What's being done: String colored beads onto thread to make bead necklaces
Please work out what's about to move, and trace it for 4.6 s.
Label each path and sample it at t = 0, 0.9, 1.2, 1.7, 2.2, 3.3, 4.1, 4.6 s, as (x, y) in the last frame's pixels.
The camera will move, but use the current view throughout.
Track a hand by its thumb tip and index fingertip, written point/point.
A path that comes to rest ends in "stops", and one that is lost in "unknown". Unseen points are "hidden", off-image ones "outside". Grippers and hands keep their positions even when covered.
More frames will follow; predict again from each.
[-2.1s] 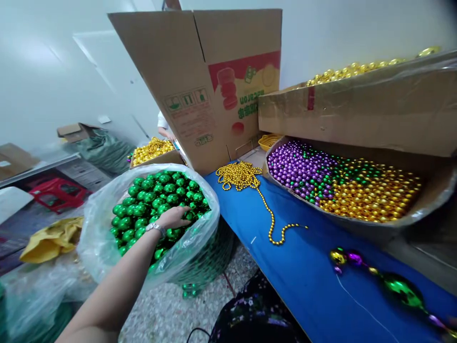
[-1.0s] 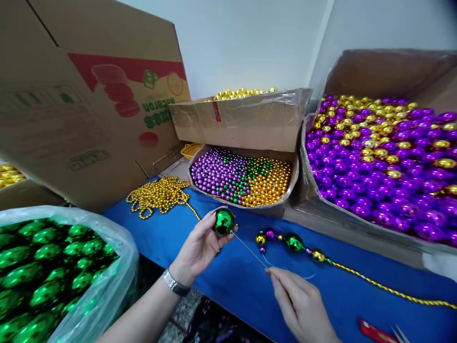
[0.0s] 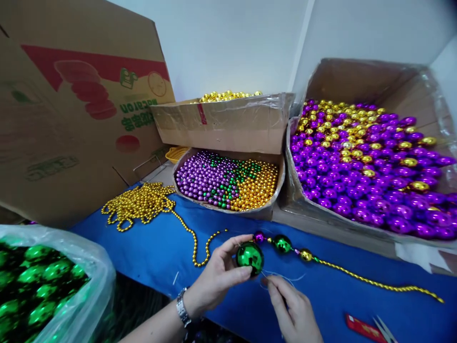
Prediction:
long beading needle: (263, 273) (277, 239) (274, 237) (269, 246) (280, 281) outside outside (351, 256)
large green bead: (249, 258) (284, 257) (279, 252) (273, 253) (273, 272) hidden (260, 247) (260, 247)
small gold bead: hidden hidden (253, 194) (255, 212) (270, 260) hidden (272, 255) (272, 255)
left hand: (253, 270)/(252, 237) (255, 200)/(252, 200) (251, 193)/(255, 190) (253, 211)/(254, 207) (272, 255)/(272, 257) outside/(328, 316) (323, 187)/(319, 182) (334, 180)/(330, 174)
right hand: (272, 288)/(262, 282) (297, 279)/(285, 284) (295, 277)/(282, 277) (288, 278)/(280, 282) (287, 289)/(279, 283) outside/(445, 319) outside (379, 310)/(358, 296)

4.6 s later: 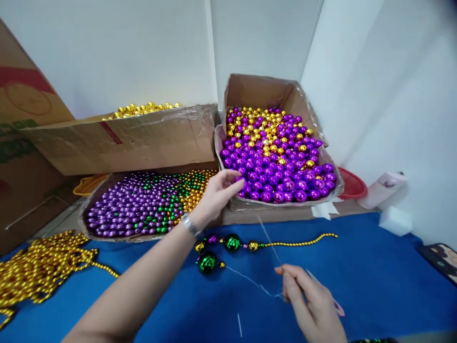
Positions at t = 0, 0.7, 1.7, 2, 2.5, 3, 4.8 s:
long beading needle: (269, 240) (245, 256) (246, 264) (244, 268) (246, 261) (246, 260) hidden
large purple bead: (241, 181) (219, 224) (223, 248) (223, 252) (252, 270) (252, 269) hidden
left hand: (244, 181)/(243, 176) (216, 221)/(219, 215) (228, 261)/(228, 239) (228, 263)/(229, 238) (179, 209)/(180, 209) (182, 212)/(180, 210) (253, 146)/(251, 143)
right hand: (287, 278)/(277, 273) (266, 288)/(256, 284) (269, 283)/(258, 273) (263, 288)/(254, 282) (264, 294)/(259, 279) (265, 295)/(259, 280) unknown

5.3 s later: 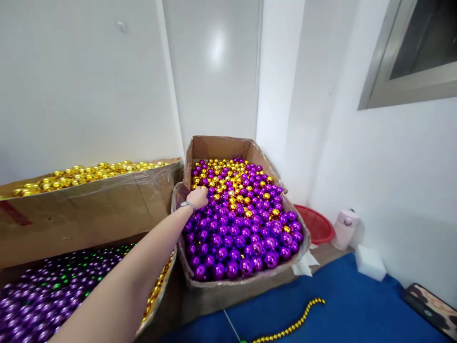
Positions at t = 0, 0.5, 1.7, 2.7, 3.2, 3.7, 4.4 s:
long beading needle: (232, 326) hidden outside outside outside outside outside
small green bead: (243, 341) hidden outside outside outside outside outside
large gold bead: hidden (178, 286) outside outside outside outside outside
left hand: (213, 195)/(211, 191) (172, 281)/(182, 268) outside outside (97, 331)/(104, 324) (114, 326)/(116, 319) outside

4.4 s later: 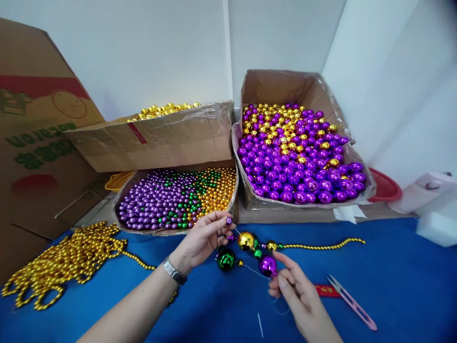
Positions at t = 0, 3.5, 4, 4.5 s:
long beading needle: (253, 248) hidden (277, 231) (227, 265)
large purple bead: (268, 266) (216, 272) stops
small green bead: (258, 253) (228, 278) stops
large gold bead: (246, 241) (239, 280) stops
small purple bead: (229, 221) (253, 273) stops
left hand: (228, 220)/(230, 217) outside unknown
right hand: (282, 274)/(274, 254) (277, 279)/(271, 266) (283, 267)/(273, 260) (251, 299)/(241, 289)

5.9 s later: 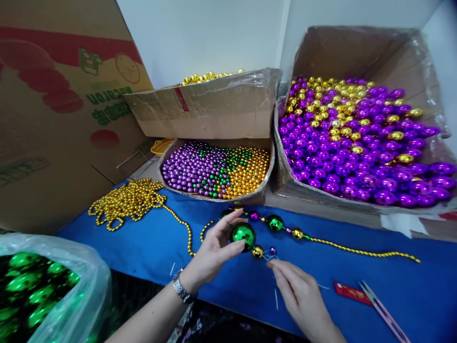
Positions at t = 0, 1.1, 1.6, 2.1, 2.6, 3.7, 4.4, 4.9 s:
long beading needle: (261, 254) (265, 254) (266, 254) (268, 257) (266, 257) (268, 258) (262, 250) (291, 230)
large green bead: (243, 237) (247, 235) (247, 235) (250, 238) (249, 237) (252, 240) (258, 244) (301, 242)
left hand: (245, 243)/(243, 212) (251, 245)/(245, 213) (254, 246)/(245, 213) (256, 250)/(248, 218) (255, 249)/(250, 221) (253, 252)/(241, 221) (261, 263)/(252, 227) (247, 180)/(245, 180)
right hand: (278, 272)/(267, 266) (279, 270)/(269, 265) (280, 271)/(270, 265) (281, 273)/(271, 266) (278, 271)/(269, 267) (282, 274)/(271, 272) (278, 270)/(268, 266) (309, 264)/(301, 274)

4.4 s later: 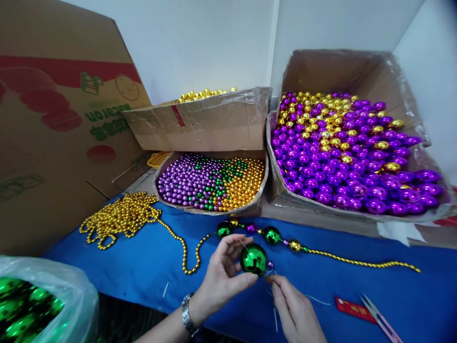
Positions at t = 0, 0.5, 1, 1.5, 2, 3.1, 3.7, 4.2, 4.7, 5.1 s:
long beading needle: (258, 266) (287, 243) (278, 240) (271, 244) (291, 284) outside outside (415, 241) (359, 220) (344, 235)
large purple bead: hidden (243, 251) (243, 251) (243, 251) (243, 251) (243, 251) (204, 229) (206, 230) (207, 230) hidden
small green bead: hidden (253, 261) (253, 261) (253, 261) (253, 261) (253, 261) (204, 238) (208, 241) (208, 241) hidden
large gold bead: (256, 266) (256, 266) (256, 266) (256, 266) (256, 266) (256, 266) (209, 240) (211, 245) stops
large green bead: (253, 260) (293, 256) (283, 253) (274, 254) (283, 272) hidden hidden (229, 250) stops
small gold bead: hidden hidden (247, 192) (257, 216) (282, 263) hidden (242, 249) (247, 252) stops
left hand: (257, 280)/(247, 241) (242, 192)/(241, 192) (246, 191)/(249, 188) (255, 213)/(258, 210) (283, 259)/(282, 257) (307, 309)/(300, 297) (246, 254)/(243, 240) (224, 221)/(227, 210) unknown
right hand: (275, 287)/(266, 282) (306, 279)/(299, 291) (302, 278)/(292, 282) (296, 281)/(288, 286) (302, 289)/(295, 288) outside outside (405, 277)/(386, 260) (357, 260)/(341, 245) (354, 274)/(335, 259)

